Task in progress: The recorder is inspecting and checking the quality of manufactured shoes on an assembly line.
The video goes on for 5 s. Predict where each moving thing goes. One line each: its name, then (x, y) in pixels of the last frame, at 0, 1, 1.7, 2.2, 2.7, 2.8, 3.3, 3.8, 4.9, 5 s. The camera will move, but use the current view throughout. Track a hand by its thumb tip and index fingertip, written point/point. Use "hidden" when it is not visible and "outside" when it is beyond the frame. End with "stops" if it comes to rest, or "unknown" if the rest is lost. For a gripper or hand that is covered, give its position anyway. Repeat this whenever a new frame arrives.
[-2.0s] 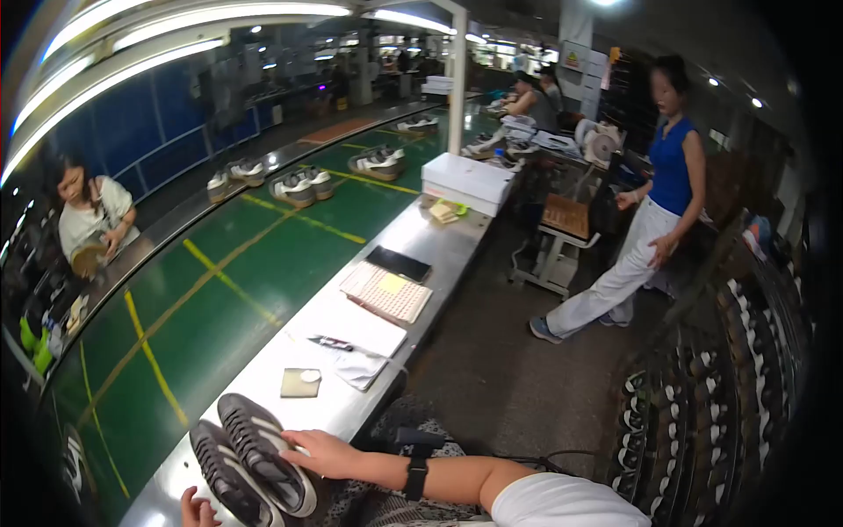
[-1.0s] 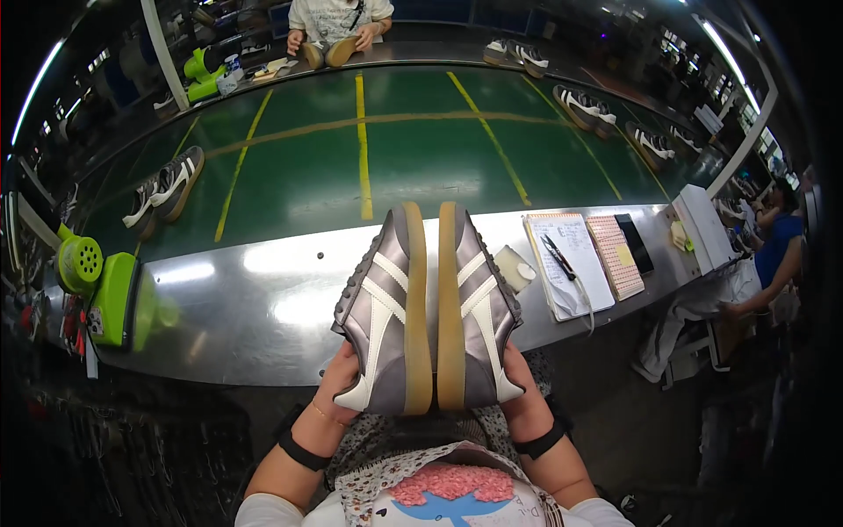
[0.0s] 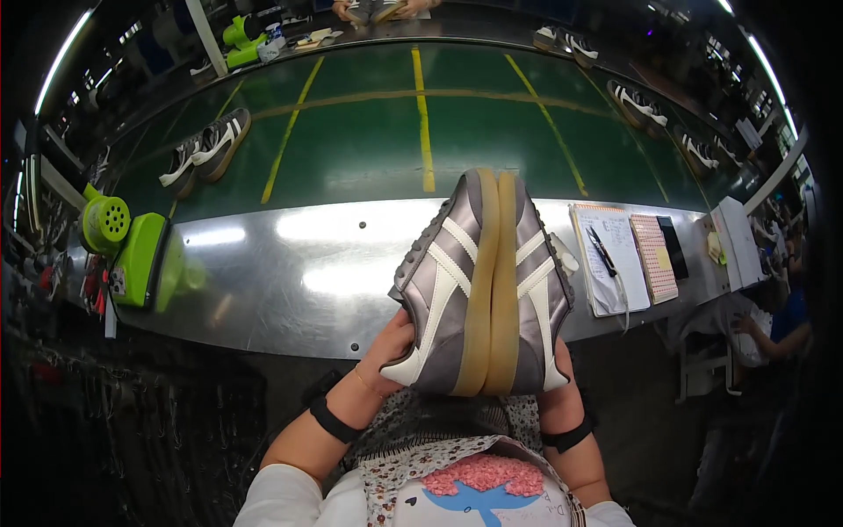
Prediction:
grey sneaker with white stripes, left foot: (444, 287) (417, 291) (406, 294) (403, 294) (399, 295) (394, 295) (395, 270) (410, 258) (394, 262) (397, 266)
grey sneaker with white stripes, right foot: (529, 285) (497, 294) (497, 293) (496, 295) (490, 295) (490, 296) (498, 278) (490, 268) (474, 271) (472, 272)
left hand: (427, 324)/(435, 293) (393, 312)/(388, 269) (371, 293)/(387, 282) unknown
right hand: (541, 322)/(520, 302) (512, 328)/(534, 285) (532, 316)/(529, 289) (531, 314)/(526, 289) (522, 317)/(522, 289) (523, 311)/(520, 285) (523, 275)/(486, 267) (513, 263)/(478, 248) (503, 265)/(466, 249) (505, 264)/(473, 252)

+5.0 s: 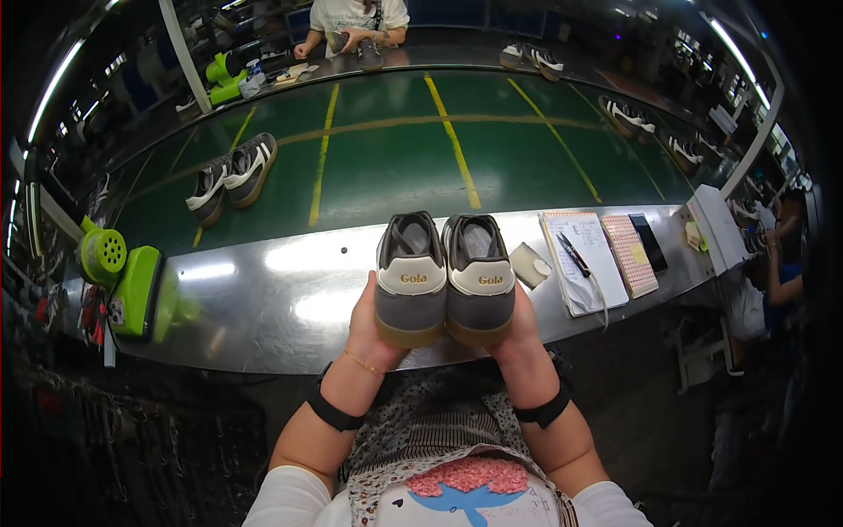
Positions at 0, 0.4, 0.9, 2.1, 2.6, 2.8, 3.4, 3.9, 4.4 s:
grey sneaker with white stripes, left foot: (411, 278) (409, 272) (406, 272) (393, 278) (392, 279) (392, 279) (407, 250) (553, 112) (594, 121)
grey sneaker with white stripes, right foot: (478, 278) (465, 268) (459, 270) (449, 274) (439, 272) (444, 263) (464, 233) (584, 109) (619, 128)
left hand: (372, 271)/(404, 259) (377, 287)/(379, 273) (393, 301)/(380, 279) (359, 323)/(360, 304) unknown
right hand: (507, 268)/(478, 259) (489, 281)/(492, 268) (472, 304)/(485, 270) (481, 320)/(479, 299) (487, 300)/(485, 275) (409, 361)/(410, 318) (446, 345)/(450, 287) (584, 154)/(591, 120) (439, 345)/(439, 307)

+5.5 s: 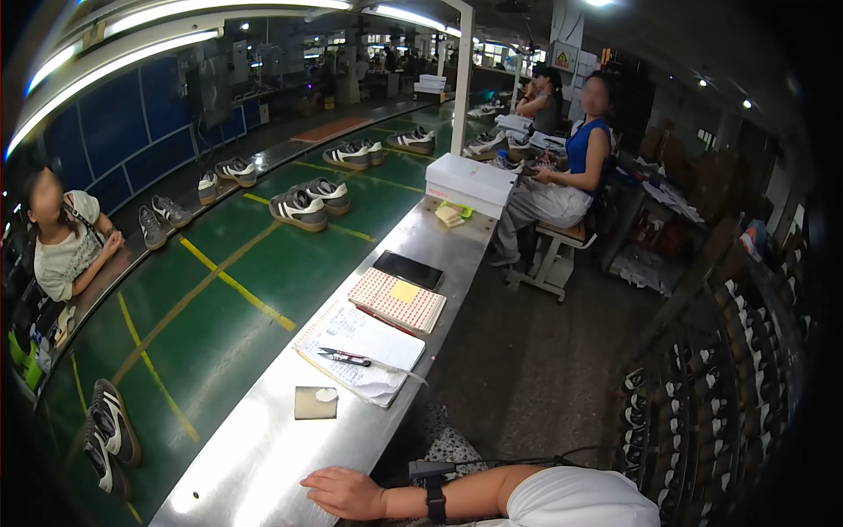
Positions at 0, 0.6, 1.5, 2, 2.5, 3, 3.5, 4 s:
grey sneaker with white stripes, left foot: (104, 458) (104, 458) (103, 428) (154, 455) (268, 510) (271, 508) (277, 500) (278, 497)
grey sneaker with white stripes, right foot: (115, 420) (115, 420) (123, 414) (169, 426) (298, 470) (303, 469) (329, 446) (323, 452)
left hand: outside outside/(280, 526) (132, 453)/(120, 430) (176, 449)/(171, 454) outside/(239, 513) outside/(256, 515) (276, 523)/(285, 502) (276, 521)/(289, 500)
right hand: (317, 503)/(308, 492) (327, 472)/(325, 469) (322, 474)/(321, 471) (314, 474)/(315, 471) (323, 459)/(313, 442) (341, 478)/(318, 444) (349, 451)/(330, 453) (344, 459)/(327, 463)

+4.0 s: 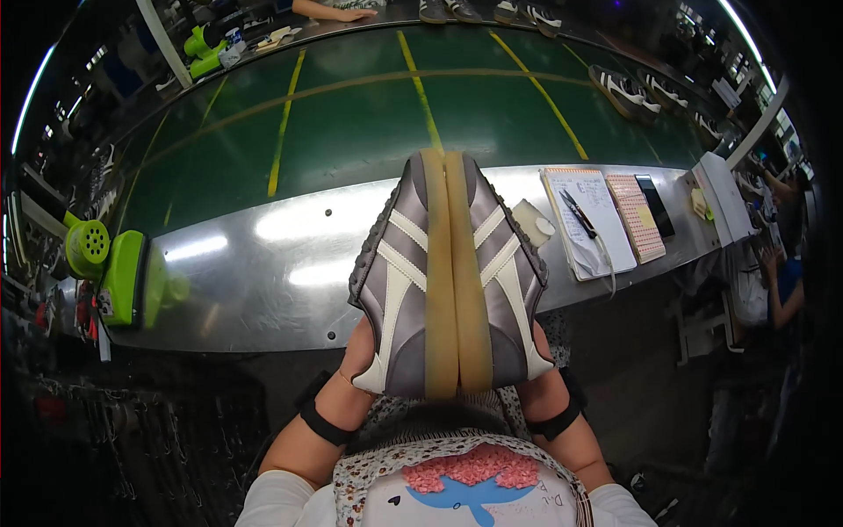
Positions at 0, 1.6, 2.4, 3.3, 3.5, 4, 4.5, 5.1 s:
grey sneaker with white stripes, left foot: (406, 277) (396, 272) (386, 278) (379, 233) (382, 232) (383, 229) (388, 240) (391, 245)
grey sneaker with white stripes, right foot: (498, 274) (472, 266) (482, 269) (438, 225) (442, 222) (445, 218) (448, 230) (443, 219)
left hand: (381, 295)/(412, 287) (387, 309)/(374, 263) (344, 290)/(358, 277) (345, 271)/(343, 246) (347, 279)/(347, 256) (346, 281)/(346, 259) (359, 312)/(352, 280) (369, 320)/(364, 287)
right hand: (509, 297)/(484, 287) (492, 305)/(504, 260) (521, 283)/(508, 261) (471, 260)/(471, 240) (473, 262)/(472, 244) (475, 260)/(473, 244) (474, 277)/(473, 257) (426, 318)/(417, 266)

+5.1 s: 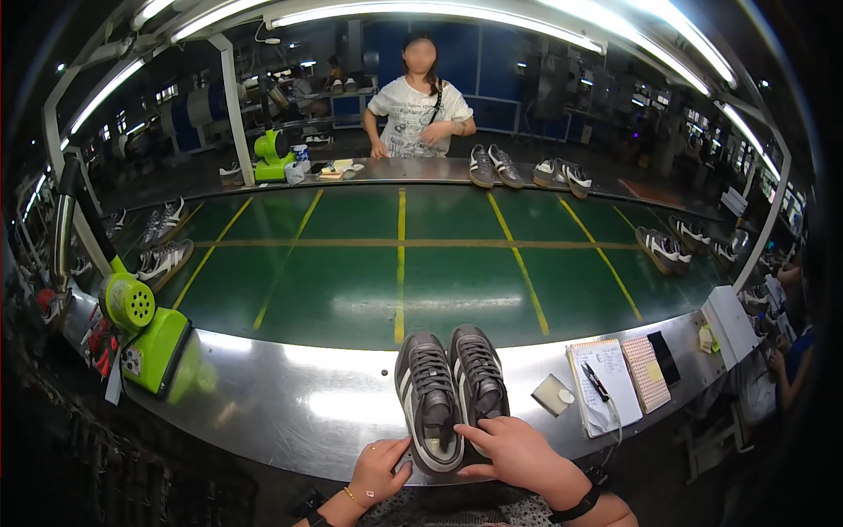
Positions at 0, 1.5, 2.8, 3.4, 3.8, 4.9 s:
grey sneaker with white stripes, left foot: (429, 399) (568, 250) (568, 250) (568, 250) (568, 250) (585, 255)
grey sneaker with white stripes, right foot: (479, 382) (594, 254) (594, 254) (594, 254) (594, 254) (611, 249)
left hand: (408, 462)/(409, 436) (412, 473)/(413, 467) (393, 463)/(397, 461) (382, 455)/(380, 446) (369, 456)/(372, 445) (393, 486)/(399, 477)
right hand: (466, 468)/(464, 429) (512, 471)/(506, 447) (483, 466)/(488, 468) (473, 461)/(478, 460) (476, 464)/(476, 452) (603, 284)/(610, 259)

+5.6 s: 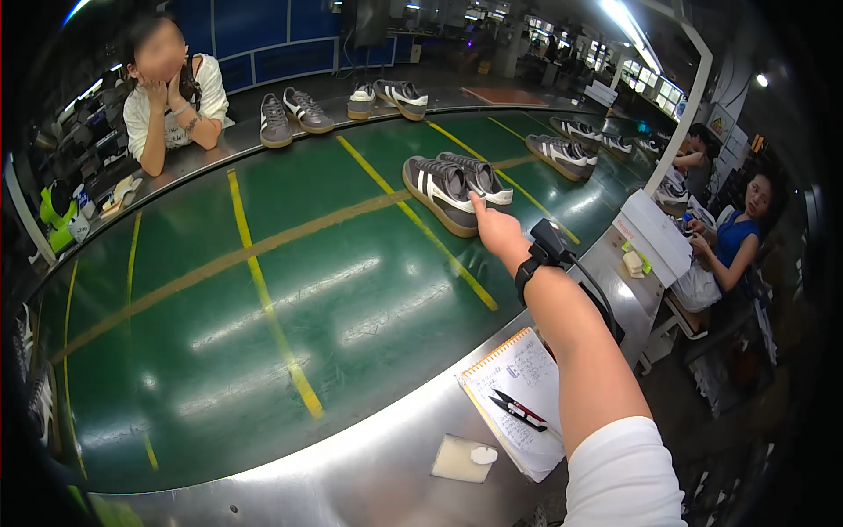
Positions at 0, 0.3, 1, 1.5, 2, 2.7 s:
right hand: (487, 224)/(476, 197) (485, 345)/(481, 340) outside outside stops

